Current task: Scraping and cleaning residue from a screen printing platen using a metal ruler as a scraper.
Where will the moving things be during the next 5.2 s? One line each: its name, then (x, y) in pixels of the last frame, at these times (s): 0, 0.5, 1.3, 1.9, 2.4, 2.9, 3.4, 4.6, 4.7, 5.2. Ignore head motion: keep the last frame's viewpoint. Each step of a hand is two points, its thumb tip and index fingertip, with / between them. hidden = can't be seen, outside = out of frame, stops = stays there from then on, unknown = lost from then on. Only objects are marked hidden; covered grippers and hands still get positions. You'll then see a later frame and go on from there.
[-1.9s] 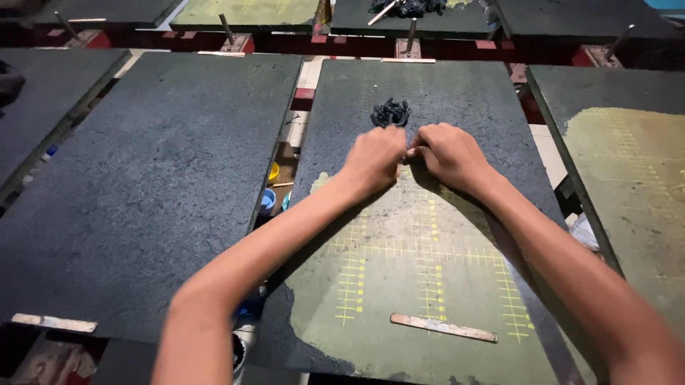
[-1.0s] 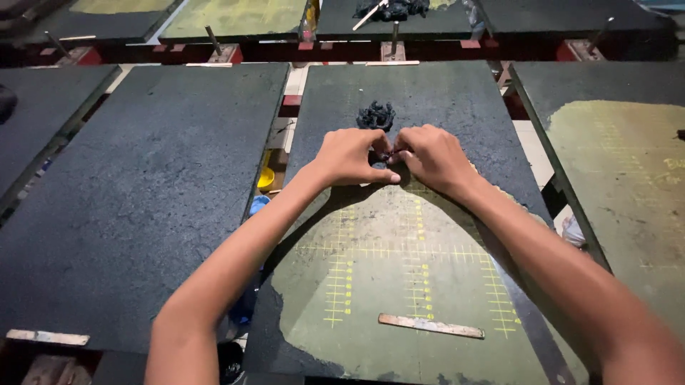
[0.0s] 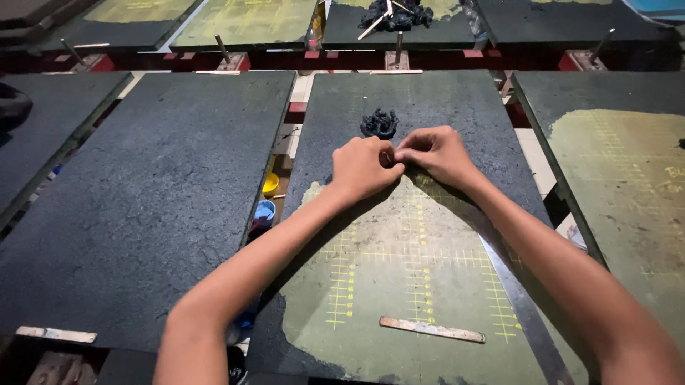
left hand: (400, 165)/(391, 164) (397, 159)/(399, 158) (393, 161)/(394, 159) (390, 160)/(393, 157) (395, 154)/(381, 136) (366, 113)/(374, 133) (393, 171)/(387, 153) (391, 159)/(382, 158) (392, 157)/(383, 158) (389, 153)/(388, 155)
right hand: (396, 156)/(394, 149) (397, 153)/(398, 149) (431, 109)/(430, 115) (404, 168)/(397, 151) (399, 170)/(396, 159) (399, 158)/(402, 158) (392, 152)/(398, 150) (426, 103)/(420, 112) (425, 103)/(420, 112) (421, 106)/(414, 117)

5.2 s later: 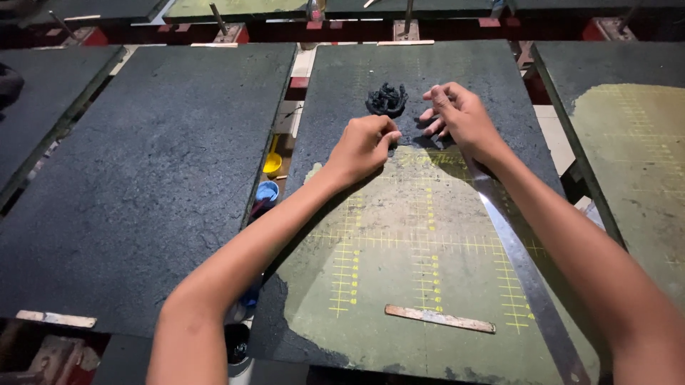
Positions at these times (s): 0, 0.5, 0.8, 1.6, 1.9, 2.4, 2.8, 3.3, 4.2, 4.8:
left hand: (398, 135)/(396, 137) (423, 157)/(398, 141) (417, 157)/(389, 151) (401, 147)/(384, 147) (394, 146)/(378, 149) (406, 127)/(376, 151) (405, 145)/(383, 152) (384, 153)/(364, 157) (366, 139)/(354, 125) (365, 133)/(346, 122)
right hand: (434, 82)/(425, 94) (431, 85)/(424, 99) (434, 86)/(425, 99) (438, 85)/(428, 99) (438, 85)/(428, 100) (438, 84)/(427, 98) (438, 84)/(425, 99) (436, 85)/(424, 100) (383, 155)/(380, 140) (384, 157)/(380, 143)

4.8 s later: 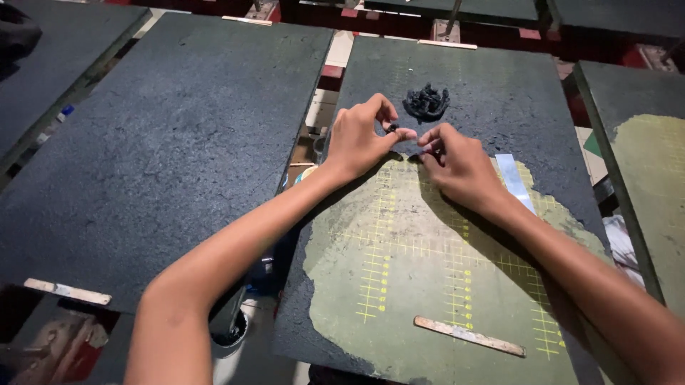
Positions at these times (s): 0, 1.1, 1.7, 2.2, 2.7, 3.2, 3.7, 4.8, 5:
left hand: (410, 134)/(392, 120) (408, 119)/(384, 125) (409, 119)/(386, 125) (404, 114)/(383, 126) (403, 117)/(382, 129) (403, 122)/(394, 126) (406, 125)/(393, 130) (412, 134)/(396, 138) (412, 135)/(395, 139)
right hand: (425, 160)/(422, 146) (420, 161)/(429, 154) (424, 141)/(425, 144) (415, 154)/(421, 155) (418, 151)/(425, 152) (415, 163)/(418, 151) (419, 151)/(426, 153) stops

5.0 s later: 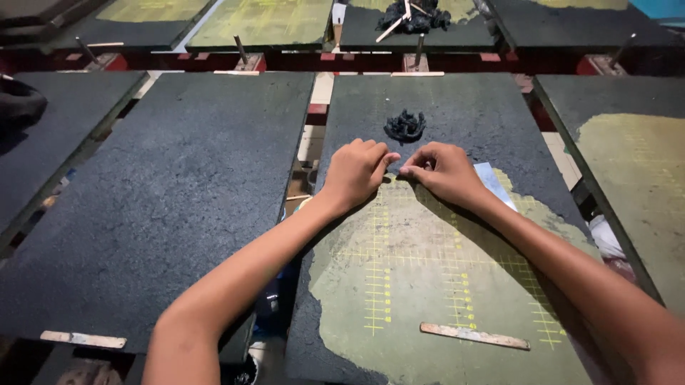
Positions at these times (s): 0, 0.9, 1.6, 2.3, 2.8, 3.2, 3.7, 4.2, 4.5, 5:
left hand: (395, 157)/(381, 163) (395, 157)/(380, 161) (389, 146)/(383, 149) (394, 154)/(382, 156) (395, 155)/(383, 157) (389, 155)/(382, 157) (391, 157)/(381, 157) (387, 153)/(389, 149) (407, 169)/(407, 155) (409, 170)/(408, 166)
right hand: (406, 172)/(406, 169) (404, 173)/(404, 168) (395, 165)/(396, 160) (407, 168)/(412, 170) (400, 153)/(414, 171) (395, 177)/(401, 170) (409, 162)/(421, 170) (430, 130)/(420, 146) (409, 150)/(411, 168) (403, 160)/(412, 174)

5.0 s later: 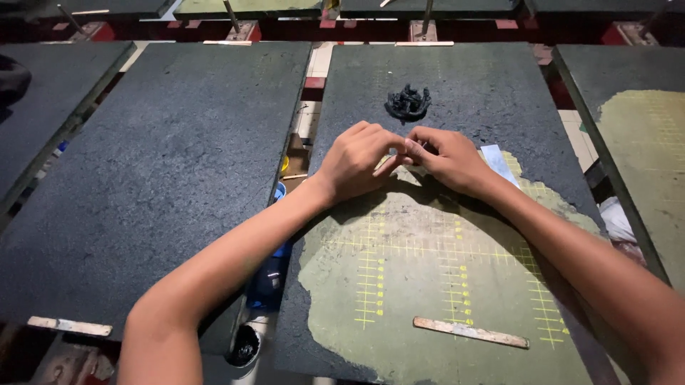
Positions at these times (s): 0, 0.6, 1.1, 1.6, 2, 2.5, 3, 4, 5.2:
left hand: (408, 153)/(407, 148) (398, 145)/(399, 134) (400, 148)/(400, 138) (403, 154)/(405, 146) (405, 153)/(407, 153) (399, 137)/(373, 152) (421, 93)/(413, 86) (429, 117)/(411, 35) outside/(423, 328)
right hand: (403, 141)/(412, 156) (413, 131)/(412, 157) (412, 147)/(412, 163) (414, 145)/(410, 155) (410, 150)/(410, 155) (503, 84)/(473, 100) (459, 100)/(452, 113) (433, 149)/(437, 151) outside/(562, 337)

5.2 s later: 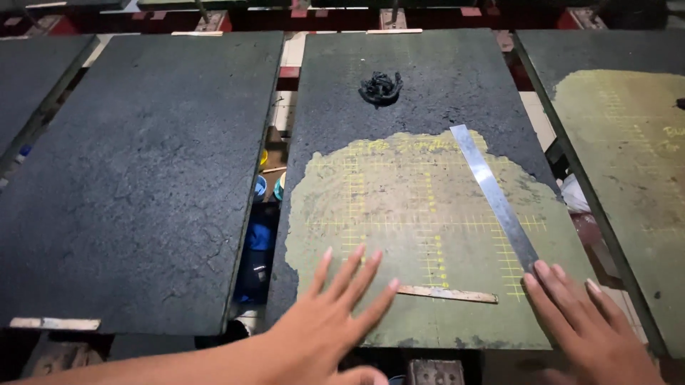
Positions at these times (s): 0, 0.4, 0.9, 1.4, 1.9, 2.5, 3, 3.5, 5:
long metal ruler: (496, 197) (496, 197) (496, 197) (496, 197) (505, 209) (564, 170) (536, 224) (511, 233) (519, 210)
left hand: (385, 383)/(401, 281) (441, 239)/(444, 180) (436, 123)/(431, 104) (426, 118)/(424, 101) (446, 132)/(450, 132) (527, 46)/(513, 41) (457, 120)/(458, 128) (412, 108)/(396, 113) (411, 112)/(395, 123)
right hand: (533, 382)/(523, 283) (557, 358)/(543, 297) (553, 361)/(541, 303) (561, 360)/(574, 303) (560, 355)/(573, 317) (545, 343)/(604, 305) (524, 240)/(541, 213) (467, 182)/(449, 173) (447, 137)/(444, 138)

